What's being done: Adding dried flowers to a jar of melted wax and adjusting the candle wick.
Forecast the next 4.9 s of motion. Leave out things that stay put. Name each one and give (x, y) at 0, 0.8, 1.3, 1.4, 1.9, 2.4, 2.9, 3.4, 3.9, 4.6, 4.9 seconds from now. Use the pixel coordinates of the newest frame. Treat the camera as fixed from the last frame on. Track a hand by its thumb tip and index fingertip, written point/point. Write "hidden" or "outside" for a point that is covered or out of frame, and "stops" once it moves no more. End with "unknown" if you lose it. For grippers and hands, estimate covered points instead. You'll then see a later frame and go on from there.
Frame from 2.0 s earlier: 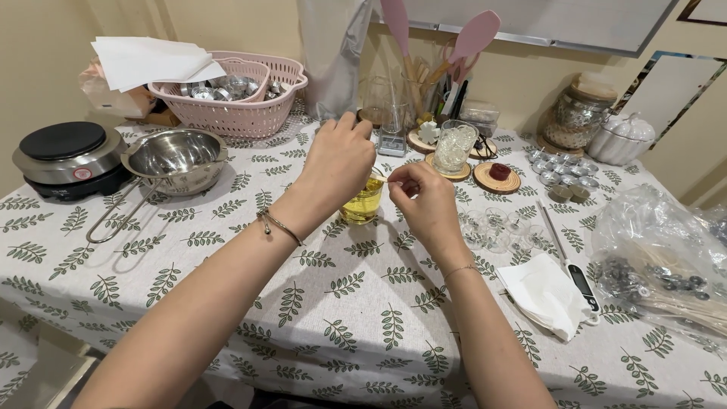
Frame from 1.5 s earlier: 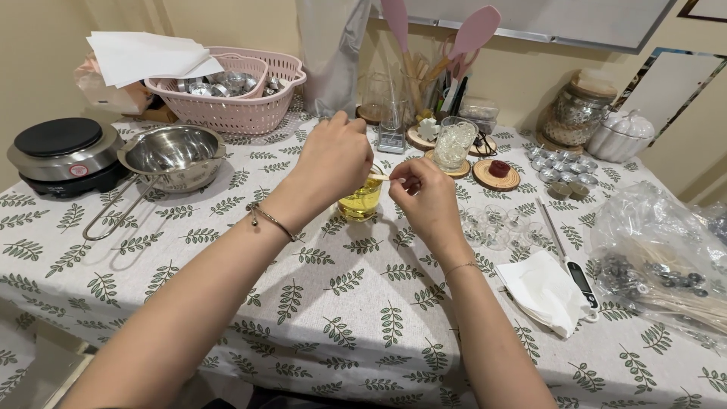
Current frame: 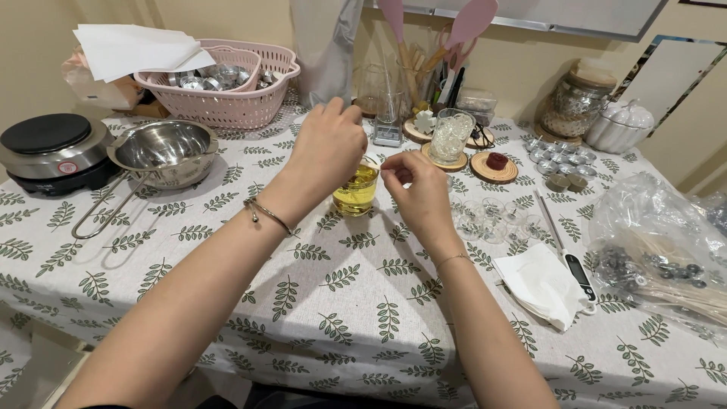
flat wooden wick-holder stick: (371, 166) (365, 166) (364, 161) (365, 161) (362, 159) stops
left hand: (355, 146)/(353, 150) (352, 163)/(354, 156) (354, 157)/(352, 153) (356, 154)/(352, 150) (356, 149)/(352, 147) (357, 148)/(352, 146) (358, 146)/(352, 142) (358, 141)/(352, 138) (357, 141)/(352, 139) (360, 135)/(354, 132) (362, 129)/(354, 126)

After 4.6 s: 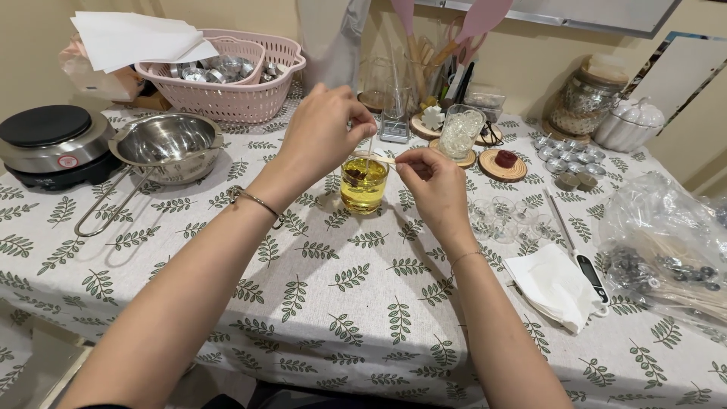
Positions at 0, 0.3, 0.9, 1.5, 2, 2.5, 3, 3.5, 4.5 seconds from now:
left hand: (374, 132)/(367, 128) (376, 126)/(368, 122) (374, 125)/(366, 122) (373, 135)/(368, 134) (374, 134)/(369, 130) (376, 137)/(370, 134) (369, 133)/(362, 133) (373, 124)/(366, 125) (371, 106)/(365, 105)

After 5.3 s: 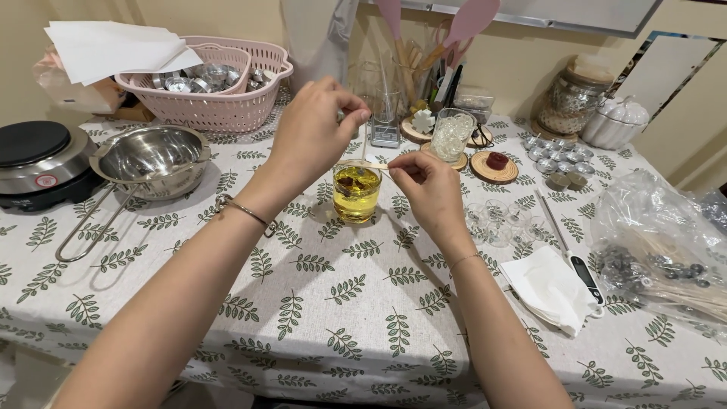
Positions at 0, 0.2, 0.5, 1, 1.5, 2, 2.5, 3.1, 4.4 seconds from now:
white candle wick: (365, 143) (365, 143) (366, 143) (365, 143) (365, 142) (364, 142) (364, 142) (358, 155) (360, 160)
left hand: (366, 113)/(361, 116) (365, 113)/(359, 115) (364, 115)/(358, 117) (365, 115)/(357, 118) (365, 117)/(357, 119) (364, 118)/(358, 118) (365, 117)/(357, 119) (356, 127)/(353, 129) (361, 140)/(359, 139)

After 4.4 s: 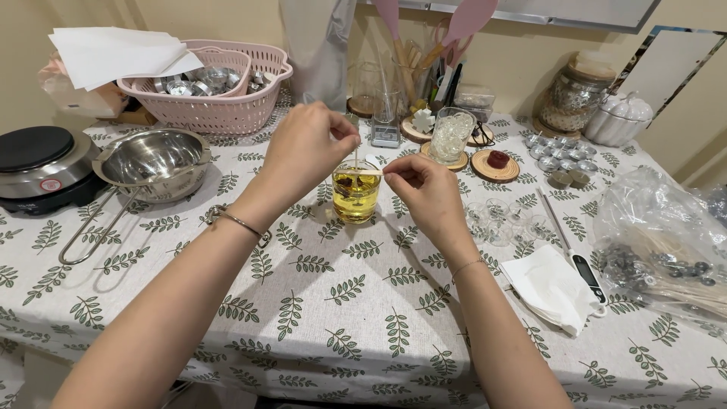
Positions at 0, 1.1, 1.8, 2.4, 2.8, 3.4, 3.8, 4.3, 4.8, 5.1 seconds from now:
left hand: (356, 139)/(354, 138) (354, 147)/(350, 146) (350, 146)/(347, 148) (352, 148)/(349, 145) (354, 155)/(350, 151) (355, 159)/(351, 155) (355, 163)/(351, 158) stops

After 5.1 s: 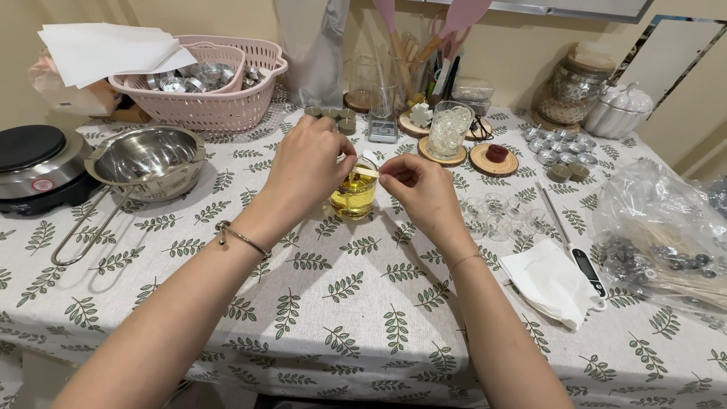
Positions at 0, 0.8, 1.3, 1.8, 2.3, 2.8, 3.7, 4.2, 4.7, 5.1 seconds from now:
left hand: (350, 159)/(346, 157) (351, 158)/(347, 154) (316, 130)/(312, 129) (302, 156)/(296, 133) (297, 153)/(289, 130) (296, 160)/(287, 137) (289, 154)/(273, 127) (300, 86)/(292, 69) (287, 106)/(280, 84) (286, 123)/(280, 112)
right hand: (382, 179)/(381, 173) (383, 178)/(382, 173) (381, 178)/(381, 173) (374, 176)/(377, 165) (370, 177)/(376, 171) (368, 181)/(375, 176) (400, 148)/(407, 142) (490, 70)/(487, 71) (381, 66)/(386, 66) (383, 53)/(384, 52)

